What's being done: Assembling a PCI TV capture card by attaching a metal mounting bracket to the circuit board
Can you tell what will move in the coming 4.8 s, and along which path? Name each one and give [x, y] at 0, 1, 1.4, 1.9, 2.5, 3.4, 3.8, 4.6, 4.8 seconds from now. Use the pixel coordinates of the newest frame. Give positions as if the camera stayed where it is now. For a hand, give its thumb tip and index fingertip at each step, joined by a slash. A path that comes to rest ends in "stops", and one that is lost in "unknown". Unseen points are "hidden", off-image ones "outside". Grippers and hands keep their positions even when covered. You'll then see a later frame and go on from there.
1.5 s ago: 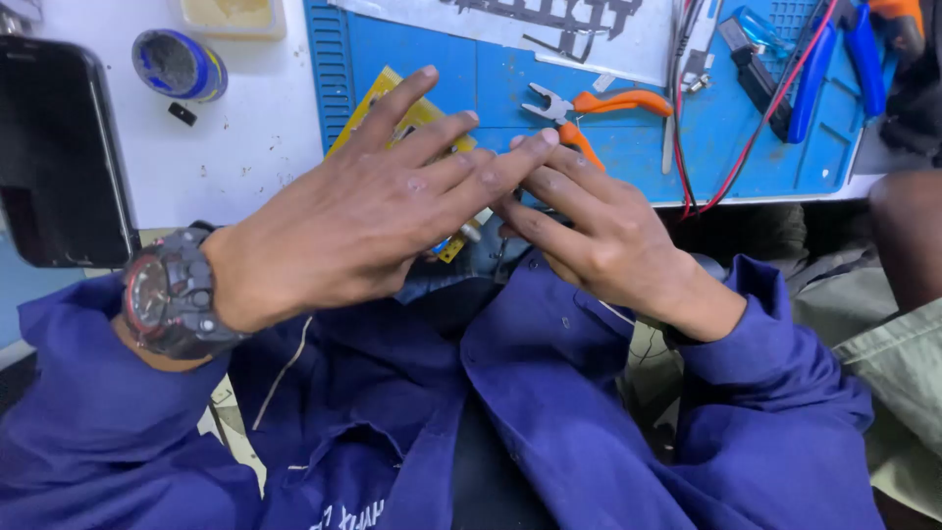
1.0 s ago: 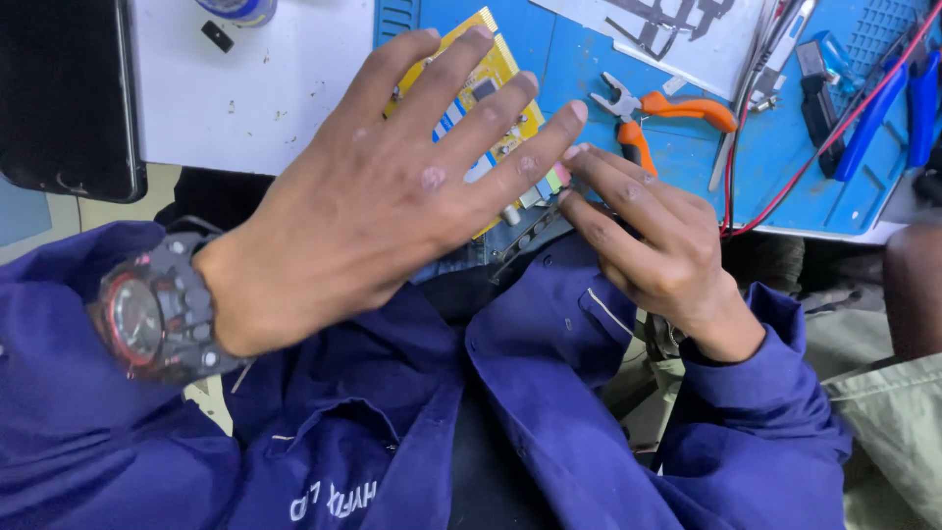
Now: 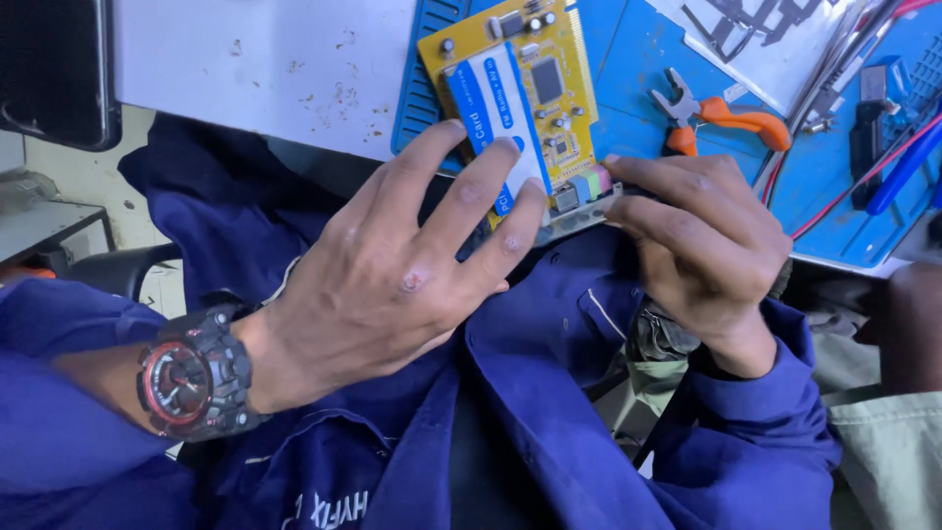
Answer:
yellow PCI TV capture card: [512, 106] [537, 95] [537, 95] [535, 99] [532, 109] [566, 121] [638, 65] outside outside
metal mounting bracket: [559, 227] [532, 224] [528, 216] [535, 216] [539, 212] [574, 252] [706, 155] [702, 38] [701, 38]
left hand: [515, 222]/[526, 191] [458, 194]/[432, 222] [456, 183]/[447, 206] [494, 183]/[493, 171] [523, 154]/[529, 149] [559, 268]/[582, 174] [648, 152]/[680, 124] outside/[645, 26] [590, 9]/[646, 5]
right hand: [639, 214]/[610, 211] [615, 222]/[597, 219] [610, 213]/[600, 212] [615, 218]/[596, 212] [596, 198]/[593, 195] [617, 243]/[612, 215] [659, 173]/[720, 113] [773, 86]/[777, 65] [801, 92]/[788, 61]

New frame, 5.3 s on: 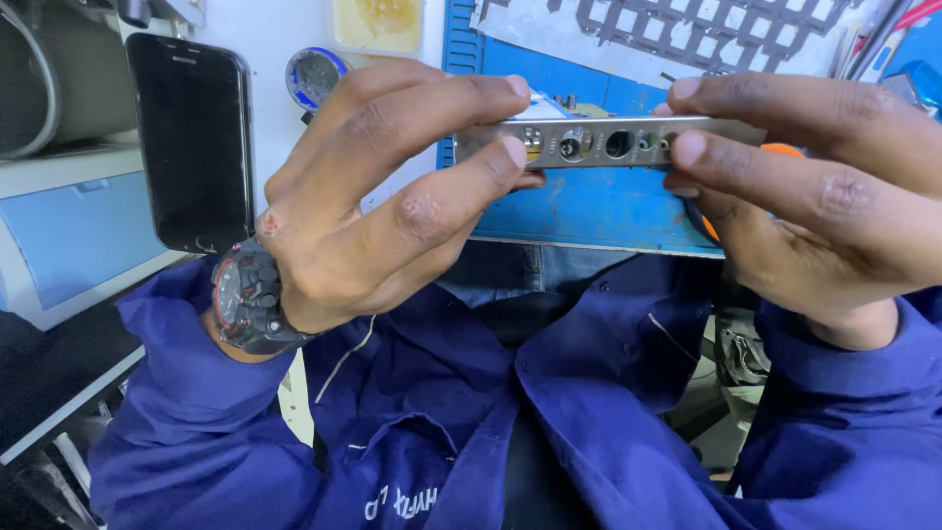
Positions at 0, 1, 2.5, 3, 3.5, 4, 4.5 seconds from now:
yellow PCI TV capture card: [559, 110] [581, 110] [571, 105] [571, 110] [570, 127] [565, 128] [558, 121]
metal mounting bracket: [596, 143] [590, 146] [590, 136] [590, 143] [591, 166] [589, 161] [586, 150]
left hand: [501, 164]/[522, 143] [502, 169]/[529, 149] [498, 148]/[528, 149] [501, 147]/[527, 150] [492, 136]/[518, 146] [472, 153]/[530, 153] [486, 149]/[522, 137]
right hand: [686, 149]/[680, 153] [654, 172]/[673, 161] [711, 127]/[709, 100] [738, 105]/[712, 102] [715, 131]/[725, 139] [727, 148]/[717, 140] [681, 170]/[714, 123]

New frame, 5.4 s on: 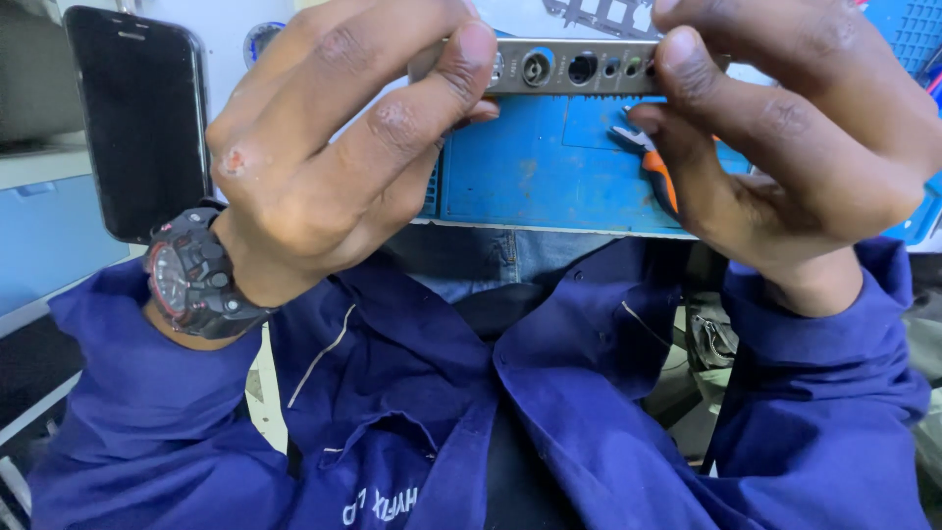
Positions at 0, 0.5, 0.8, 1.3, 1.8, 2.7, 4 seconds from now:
yellow PCI TV capture card: [559, 93] [564, 87] [570, 69] [578, 95] [540, 50] [569, 99] [503, 164]
metal mounting bracket: [561, 68] [566, 59] [572, 40] [570, 71] [573, 71] [570, 84] [506, 266]
left hand: [456, 69]/[486, 58] [476, 60]/[491, 44] [488, 46]/[484, 48] [481, 62]/[495, 45] [470, 49]/[492, 36] [587, 85]/outside [486, 268]/[487, 188]
right hand: [654, 94]/[669, 56] [687, 41]/[670, 65] [697, 40]/[680, 57] [637, 96]/[700, 50] [681, 65]/[694, 66] [684, 54]/[687, 54] [590, 272]/[568, 253]

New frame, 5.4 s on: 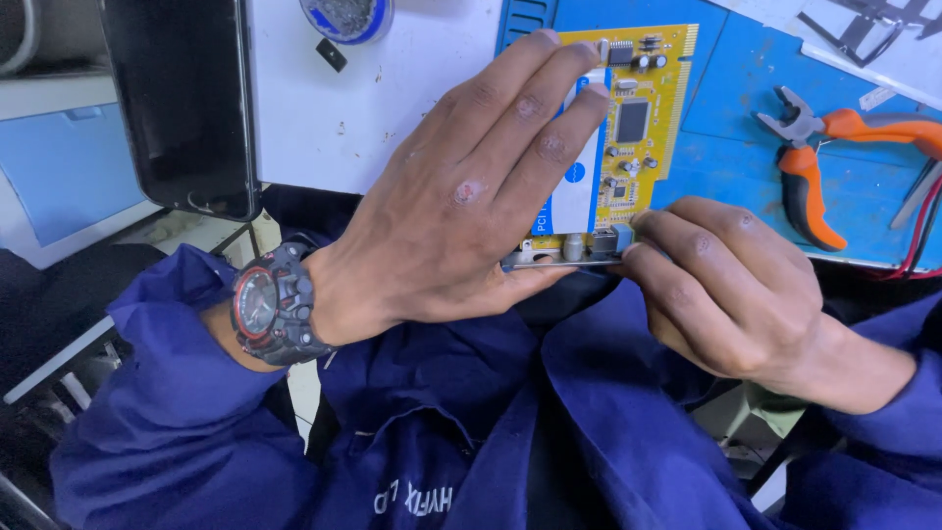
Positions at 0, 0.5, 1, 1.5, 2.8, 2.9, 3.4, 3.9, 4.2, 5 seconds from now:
yellow PCI TV capture card: [603, 140] [610, 140] [611, 136] [609, 132] [616, 115] [622, 111] [611, 104] [615, 94] [618, 90] [598, 124]
metal mounting bracket: [568, 264] [594, 262] [599, 261] [603, 255] [617, 242] [620, 235] [611, 226] [615, 216] [615, 219] [604, 240]
left hand: [586, 254]/[598, 100] [579, 250]/[592, 124] [583, 256]/[588, 121] [597, 238]/[583, 126] [613, 228]/[589, 126] [610, 223]/[598, 123] [618, 208]/[591, 132] [616, 186]/[589, 151] [622, 201]/[602, 130] [600, 274]/[625, 128]
right hand: [655, 276]/[634, 248] [665, 265]/[676, 219] [672, 231]/[668, 215] [699, 233]/[663, 211] [707, 232]/[709, 250] [701, 228]/[697, 235] [695, 226]/[689, 235] [693, 228]/[685, 231] [693, 225]/[693, 238] [697, 250]/[680, 229]

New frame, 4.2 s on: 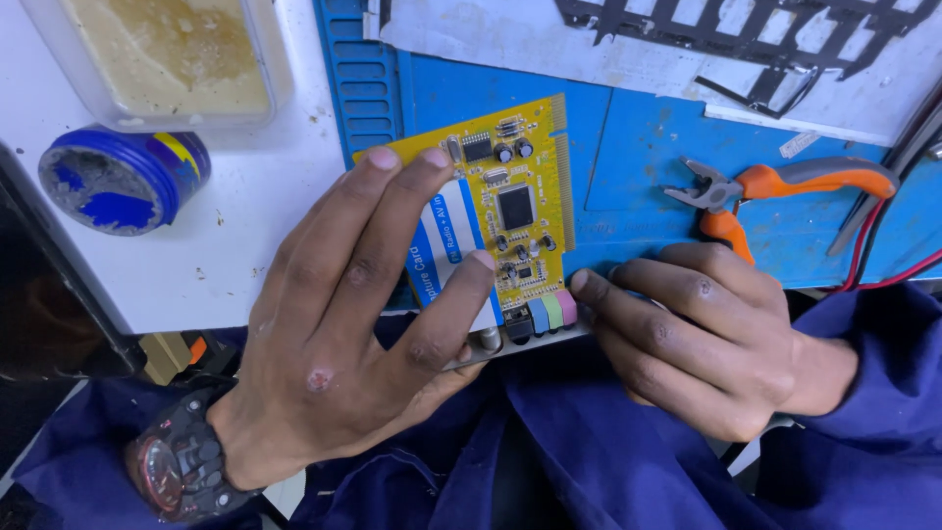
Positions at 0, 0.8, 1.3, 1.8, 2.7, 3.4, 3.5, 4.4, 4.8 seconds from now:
left hand: [512, 336]/[473, 267] [523, 359]/[504, 250] [362, 281]/[503, 287] [400, 308]/[499, 287] [386, 275]/[501, 285] [483, 392]/[491, 300] [486, 326]/[487, 293] [472, 264]/[488, 231] [480, 247]/[482, 234]
right hand: [601, 334]/[610, 329] [608, 364]/[597, 316] [595, 336]/[599, 318] [592, 318]/[592, 297] [594, 311]/[589, 283] [580, 327]/[569, 292] [575, 314]/[573, 297] [590, 350]/[596, 335] [593, 354]/[596, 326]

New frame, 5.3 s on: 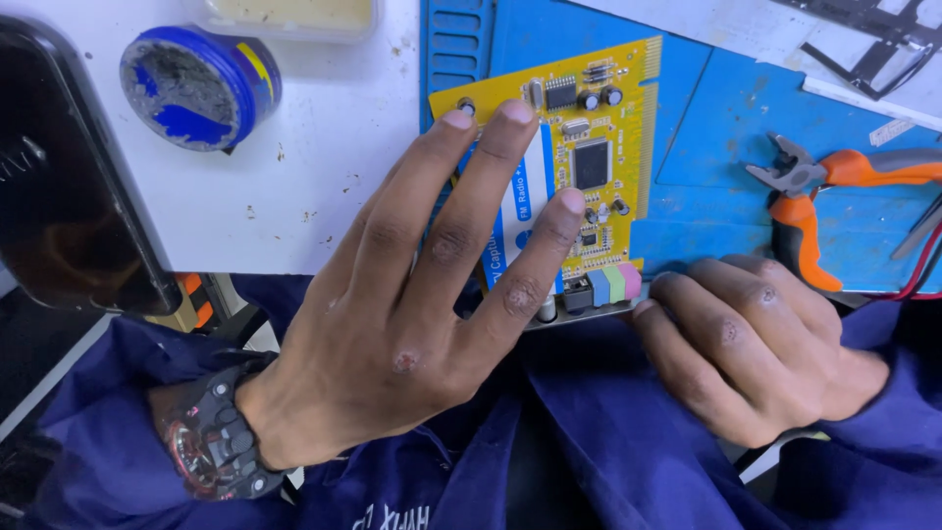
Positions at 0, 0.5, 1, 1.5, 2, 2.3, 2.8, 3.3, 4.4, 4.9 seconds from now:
left hand: [541, 221]/[568, 189] [543, 225]/[585, 204] [554, 242]/[582, 206] [542, 230]/[558, 229] [548, 212]/[560, 212] [554, 220]/[560, 217] [559, 216]/[564, 227] [564, 226]/[569, 243] [550, 261]/[576, 247] [601, 342]/[587, 249]
right hand: [666, 326]/[642, 303] [663, 314]/[672, 309] [659, 285]/[659, 278] [652, 301]/[651, 298] [643, 298]/[649, 297] [637, 298]/[657, 303] [646, 304]/[654, 285] [646, 293]/[652, 301] [663, 309]/[668, 305] [672, 327]/[672, 300]

